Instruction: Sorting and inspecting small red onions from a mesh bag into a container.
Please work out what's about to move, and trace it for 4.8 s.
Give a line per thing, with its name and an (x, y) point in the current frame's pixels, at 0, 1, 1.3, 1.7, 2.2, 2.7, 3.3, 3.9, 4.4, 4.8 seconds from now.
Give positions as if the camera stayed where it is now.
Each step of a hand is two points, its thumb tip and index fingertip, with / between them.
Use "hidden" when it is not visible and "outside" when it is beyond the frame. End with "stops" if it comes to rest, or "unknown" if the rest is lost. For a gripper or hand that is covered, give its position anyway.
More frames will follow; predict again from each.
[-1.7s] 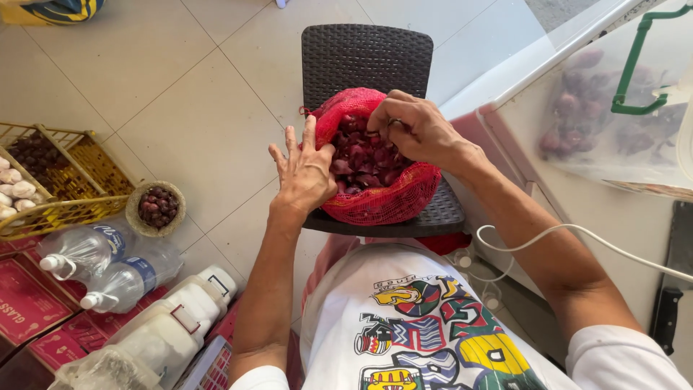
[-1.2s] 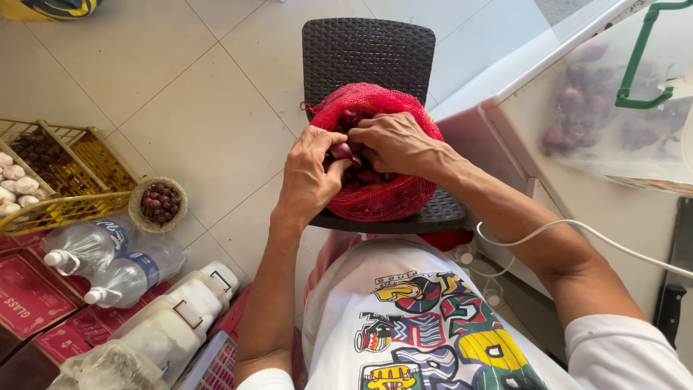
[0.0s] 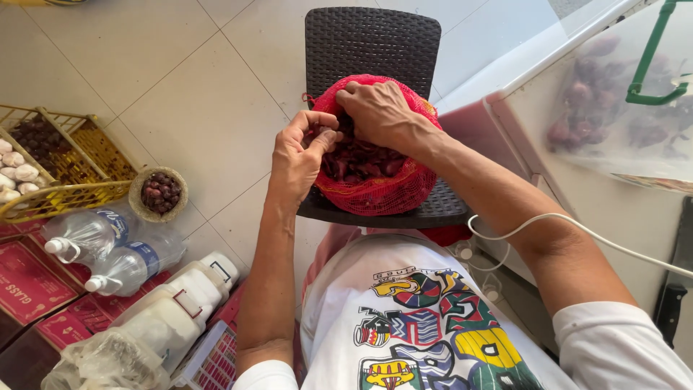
handful of small red onions: hidden (416, 125) hidden hidden hidden hidden hidden hidden (409, 143) (408, 148)
handful of small red onions: hidden hidden hidden hidden (348, 166) (341, 152) (358, 148) (348, 151) (341, 162) (340, 173)
left hand: (333, 135)/(335, 121) (346, 162)/(355, 162) (330, 177)/(352, 156) (344, 171)/(346, 162) (346, 173)/(346, 161) (348, 161)/(349, 145) (374, 148)/(369, 143) (351, 152)/(352, 143) (331, 136)/(348, 125) (331, 134)/(340, 132)
right hand: (360, 118)/(347, 104) (397, 95)/(388, 92) (386, 162)/(384, 159) (395, 167)/(394, 155) (379, 167)/(371, 168) (390, 172)/(363, 159) (378, 153)/(375, 141) (397, 140)/(398, 137) (438, 81)/(393, 108) (430, 104)/(394, 104)

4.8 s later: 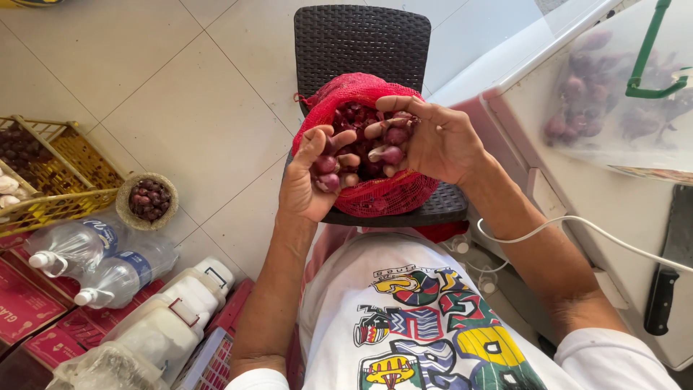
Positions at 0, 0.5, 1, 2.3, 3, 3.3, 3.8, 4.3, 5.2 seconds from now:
handful of small red onions: (394, 142) (393, 144) (393, 143) outside hidden hidden hidden hidden hidden
small red onion: hidden hidden hidden hidden hidden hidden hidden (298, 141) (313, 146)
left hand: (316, 131)/(326, 128) (381, 153)/(370, 123) (361, 134)/(363, 143) (471, 48)/(480, 12) (317, 182)/(302, 169) (327, 176)/(306, 164) (321, 180)/(313, 166) (305, 154)/(297, 120) (324, 144)/(322, 135)
right hand: (414, 98)/(379, 99) (399, 120)/(374, 107) (396, 129)/(385, 115) unknown

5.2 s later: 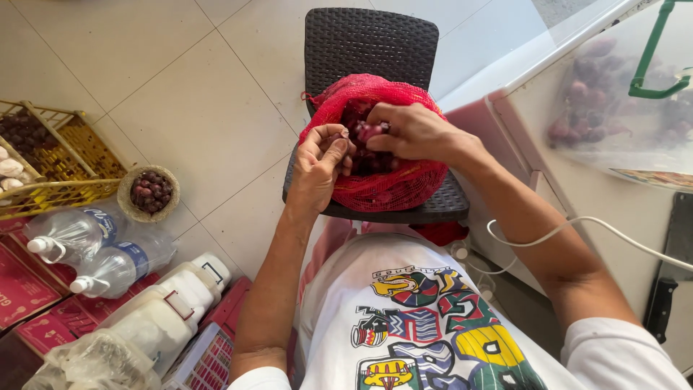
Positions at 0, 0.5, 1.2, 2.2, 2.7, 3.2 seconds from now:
few small red onions: (370, 132) (396, 134) hidden (396, 144) (408, 149) hidden
dark-skinned small red onion: hidden (349, 146) (364, 141) (370, 147) (371, 152) (379, 147)
left hand: (345, 139)/(343, 130) (376, 156)/(358, 132) (375, 156)/(363, 132) (367, 147)/(364, 145) (383, 165)/(373, 132) (364, 142)/(366, 137)
right hand: (374, 144)/(374, 130) (386, 145)/(378, 133) (372, 148)/(370, 130) (371, 160)/(372, 141) (382, 152)/(381, 139) (395, 146)/(393, 141)

